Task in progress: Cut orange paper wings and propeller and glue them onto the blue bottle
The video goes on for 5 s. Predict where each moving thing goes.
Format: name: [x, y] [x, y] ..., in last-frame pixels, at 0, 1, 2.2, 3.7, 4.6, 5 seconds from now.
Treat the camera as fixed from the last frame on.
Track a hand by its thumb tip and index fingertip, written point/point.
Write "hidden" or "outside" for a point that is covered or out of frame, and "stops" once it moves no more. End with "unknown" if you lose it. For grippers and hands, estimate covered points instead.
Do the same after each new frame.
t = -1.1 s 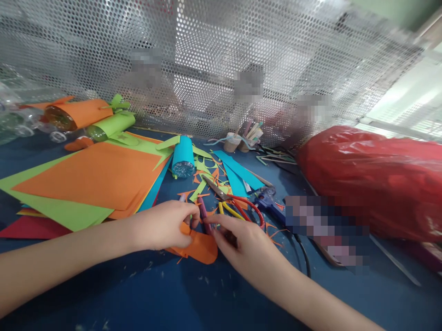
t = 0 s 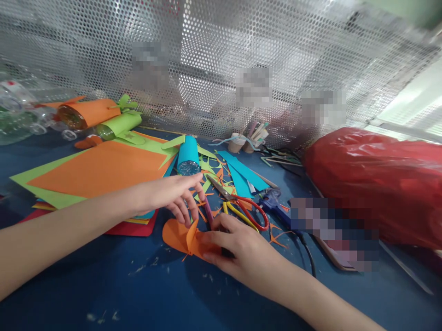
folded orange paper propeller piece: [180, 235] [187, 223] [185, 225] [189, 223] stops
rounded orange paper blade: [204, 245] [198, 252] [196, 256] stops
left hand: [209, 176]/[204, 200] [181, 234]/[206, 217] [183, 236]/[197, 209] [185, 235]/[195, 212] [185, 233]/[194, 213] [184, 232]/[192, 208]
right hand: [206, 253]/[196, 245] [204, 261]/[195, 245] [205, 248]/[195, 240] [222, 219]/[213, 220] [208, 242]/[195, 241] [208, 243]/[195, 241]

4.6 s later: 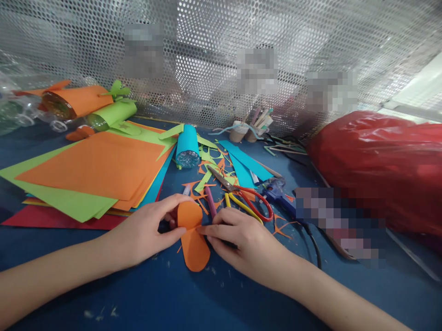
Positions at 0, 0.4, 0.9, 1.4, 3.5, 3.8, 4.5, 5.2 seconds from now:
folded orange paper propeller piece: [189, 215] [189, 214] [189, 215] [190, 215] [188, 208] stops
blue hot glue gun: [282, 198] [282, 198] [282, 198] [282, 198] [288, 164] [275, 182] [230, 226] [226, 228]
left hand: [185, 226]/[194, 205] [185, 225]/[193, 201] [186, 231]/[196, 203] [186, 230]/[195, 205] [182, 206]/[181, 220] [180, 202]/[181, 213] [184, 207]/[177, 224] [184, 209]/[179, 224]
right hand: [210, 236]/[197, 235] [210, 236]/[197, 234] [221, 220]/[209, 222] [219, 223]/[207, 225] [288, 172]/[295, 161] [261, 199]/[258, 200] [223, 244]/[235, 265] [218, 244]/[233, 266]

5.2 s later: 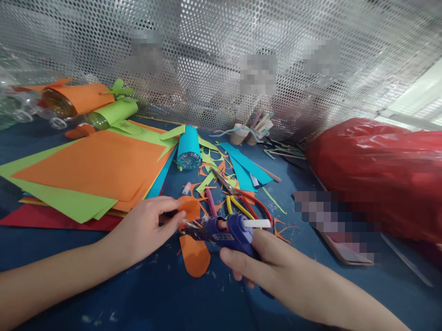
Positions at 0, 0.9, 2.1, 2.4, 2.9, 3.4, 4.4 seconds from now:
blue hot glue gun: [230, 233] [233, 231] [244, 226] [238, 229] [246, 224] [241, 226] [231, 230]
right hand: [220, 249]/[234, 271] [223, 249]/[243, 268] [231, 236]/[248, 263] [228, 246]/[253, 272] [232, 235]/[250, 263] [229, 241]/[251, 269] [217, 244]/[240, 270]

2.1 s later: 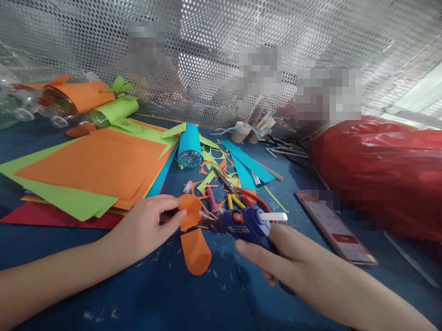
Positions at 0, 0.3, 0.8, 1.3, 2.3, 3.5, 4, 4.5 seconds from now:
blue hot glue gun: [247, 225] [241, 228] [249, 223] [243, 225] [233, 229] [281, 203] stops
right hand: [233, 235]/[250, 262] [230, 245]/[255, 271] [234, 234]/[252, 262] [231, 240]/[254, 268] [219, 244]/[242, 270] [283, 213]/[284, 202] [200, 283]/[195, 248] [202, 263]/[204, 263]

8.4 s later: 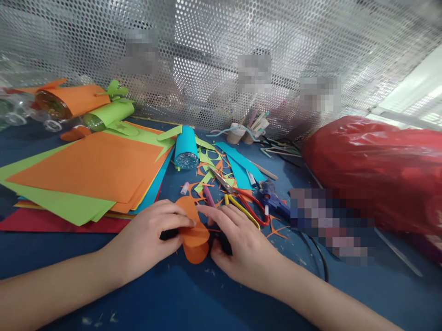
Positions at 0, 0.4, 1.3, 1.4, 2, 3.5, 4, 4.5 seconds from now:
folded orange paper propeller piece: [189, 213] [195, 206] [204, 204] [205, 204] [202, 213] [203, 206] [216, 193] [238, 174]
rounded orange paper blade: [196, 246] [193, 245] [205, 245] [207, 245] [199, 243] [204, 244] [214, 227] [231, 203]
left hand: [183, 229]/[195, 228] [185, 223]/[195, 221] [193, 223]/[183, 208] [192, 222]/[186, 210] [189, 231]/[194, 230] [191, 227]/[198, 221] [196, 166]/[186, 145] [189, 151]/[182, 139]
right hand: [218, 239]/[198, 212] [206, 243]/[208, 215] [212, 221]/[216, 214] [212, 221]/[216, 214] [211, 235]/[210, 232] [209, 227]/[211, 223] [222, 211]/[223, 208] [242, 190]/[243, 191]

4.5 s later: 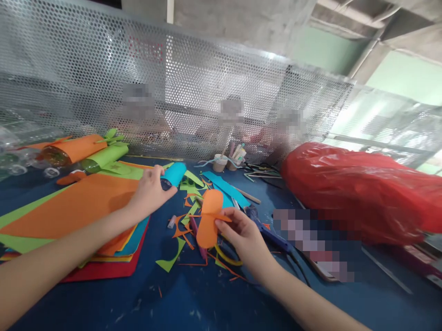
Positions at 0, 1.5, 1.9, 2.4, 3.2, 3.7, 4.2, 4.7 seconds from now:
folded orange paper propeller piece: [212, 205] [191, 230] [200, 214] [198, 199] [175, 190] stops
rounded orange paper blade: [207, 233] [196, 261] [202, 238] [195, 226] [178, 211] stops
bottle wrapped in blue paper: [173, 176] [175, 185] [177, 188] [184, 203] [190, 202] [189, 201] [191, 204] [190, 206]
left hand: [173, 186]/[167, 176] [163, 195]/[156, 185] [163, 199]/[158, 187] [167, 218]/[170, 194] [175, 211]/[171, 188] [170, 206]/[167, 188] [163, 192]/[171, 187] [166, 195]/[168, 193]
right hand: [215, 220]/[219, 220] [205, 240]/[203, 242] [212, 226]/[209, 225] [207, 212]/[205, 213] [183, 195]/[179, 192] [184, 194]/[184, 195] [181, 195]/[181, 193] [182, 196]/[179, 194]

